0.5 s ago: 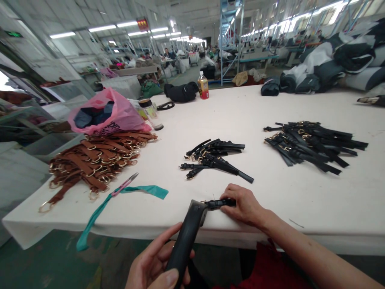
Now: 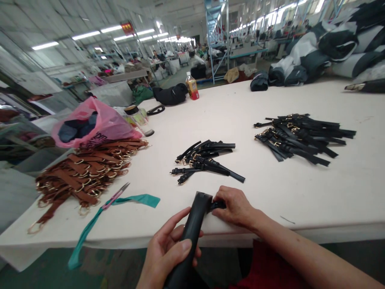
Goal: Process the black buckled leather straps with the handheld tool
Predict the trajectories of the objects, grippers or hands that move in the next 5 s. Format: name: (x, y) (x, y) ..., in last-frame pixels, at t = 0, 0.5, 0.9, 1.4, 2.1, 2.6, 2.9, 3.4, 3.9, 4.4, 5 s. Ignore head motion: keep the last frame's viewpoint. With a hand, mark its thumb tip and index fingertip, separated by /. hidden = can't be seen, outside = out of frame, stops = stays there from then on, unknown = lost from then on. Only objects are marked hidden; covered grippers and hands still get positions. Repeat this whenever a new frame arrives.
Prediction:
black handheld electric trimmer: (190, 237) (187, 234) (184, 232) (185, 236) (168, 251) (159, 257) (161, 258) (164, 259) (168, 254) (164, 260) (169, 252)
black buckled leather strap: (223, 204) (225, 202) (222, 204) (222, 204) (213, 208) (207, 209) (194, 203) (208, 211) (207, 210) (211, 210) (211, 209)
right hand: (216, 211)/(216, 204) (216, 211)/(216, 205) (217, 211)/(216, 205) (218, 208)/(216, 205) (209, 210)/(212, 211) (206, 212)/(203, 207) (194, 206)/(191, 201) (203, 212)/(202, 211) (201, 206)/(205, 210) (198, 198)/(201, 198) (198, 195)/(199, 198)

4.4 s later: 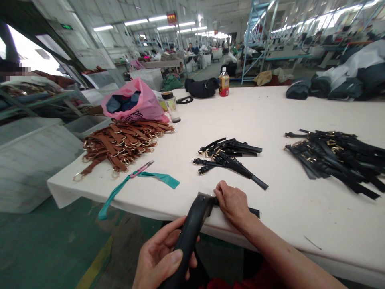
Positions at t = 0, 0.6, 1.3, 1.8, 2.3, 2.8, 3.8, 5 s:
black handheld electric trimmer: (188, 237) (193, 231) (193, 234) (194, 231) (192, 230) (185, 232) (187, 233) (185, 242)
left hand: (185, 246)/(189, 217) (193, 231)/(194, 208) (190, 242)/(191, 215) (197, 227)/(196, 203) (197, 216)/(197, 193) (186, 225)/(189, 197) (187, 226)/(190, 200) (181, 242)/(188, 212)
right hand: (217, 191)/(219, 192) (218, 188)/(218, 192) (227, 206)/(223, 203) (226, 208)/(223, 204) (230, 209)/(227, 205) stops

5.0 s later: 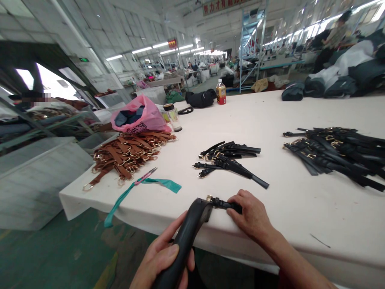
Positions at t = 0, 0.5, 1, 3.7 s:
right hand: (232, 209)/(229, 206) (232, 209)/(230, 206) (232, 209)/(230, 206) (231, 209)/(232, 197)

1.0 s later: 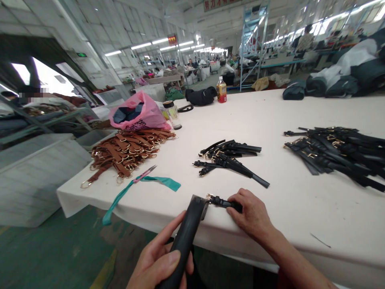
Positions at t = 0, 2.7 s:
right hand: (232, 208)/(230, 205) (231, 208)/(232, 196)

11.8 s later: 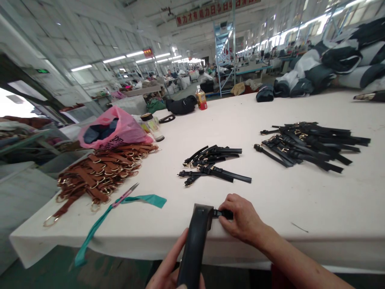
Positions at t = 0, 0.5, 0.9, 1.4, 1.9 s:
black handheld electric trimmer: hidden hidden hidden (192, 237) (207, 244)
right hand: (223, 218)/(219, 215) (225, 217)/(219, 206) (224, 218)/(218, 199) stops

